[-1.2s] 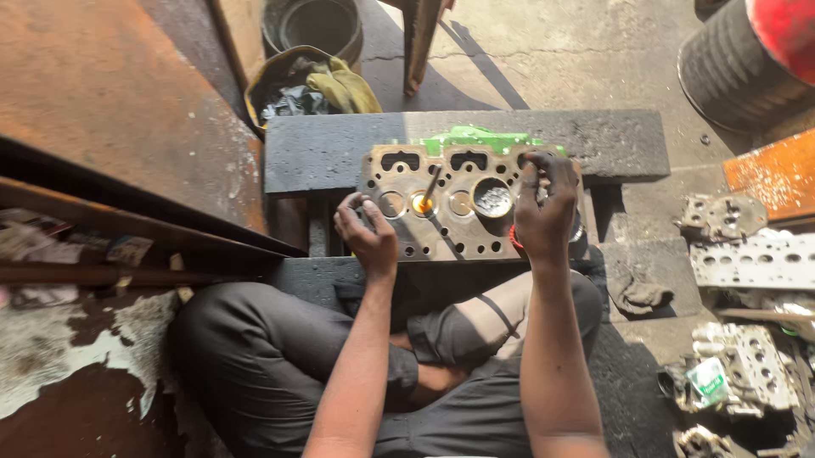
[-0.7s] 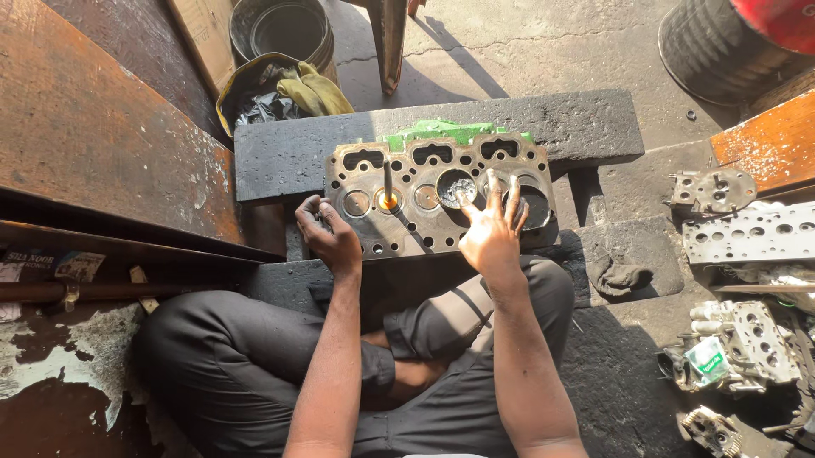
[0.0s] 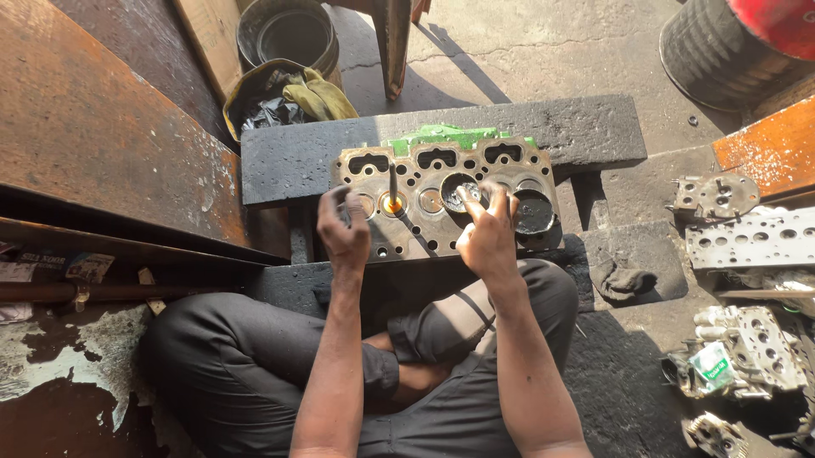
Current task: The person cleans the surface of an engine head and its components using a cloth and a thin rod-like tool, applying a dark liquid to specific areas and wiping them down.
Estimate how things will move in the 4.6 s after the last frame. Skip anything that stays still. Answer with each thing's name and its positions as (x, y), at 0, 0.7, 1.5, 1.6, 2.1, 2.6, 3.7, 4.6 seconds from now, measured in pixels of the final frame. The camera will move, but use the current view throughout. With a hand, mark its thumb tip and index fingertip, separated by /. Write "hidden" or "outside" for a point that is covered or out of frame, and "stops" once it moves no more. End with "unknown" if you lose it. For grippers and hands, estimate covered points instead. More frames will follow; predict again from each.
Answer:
left hand: (351, 187)/(347, 182) (396, 182)/(397, 175) (401, 179)/(409, 159) (400, 177)/(408, 159) (403, 186)/(401, 177) (397, 185)/(407, 170) (414, 186)/(419, 172) (367, 152)/(381, 117)
right hand: (474, 227)/(459, 188) (413, 243)/(415, 196) (415, 251)/(416, 201) (421, 245)/(414, 204) (420, 249)/(416, 206) (412, 248)/(413, 205) (348, 316)/(347, 309) (405, 171)/(396, 152)

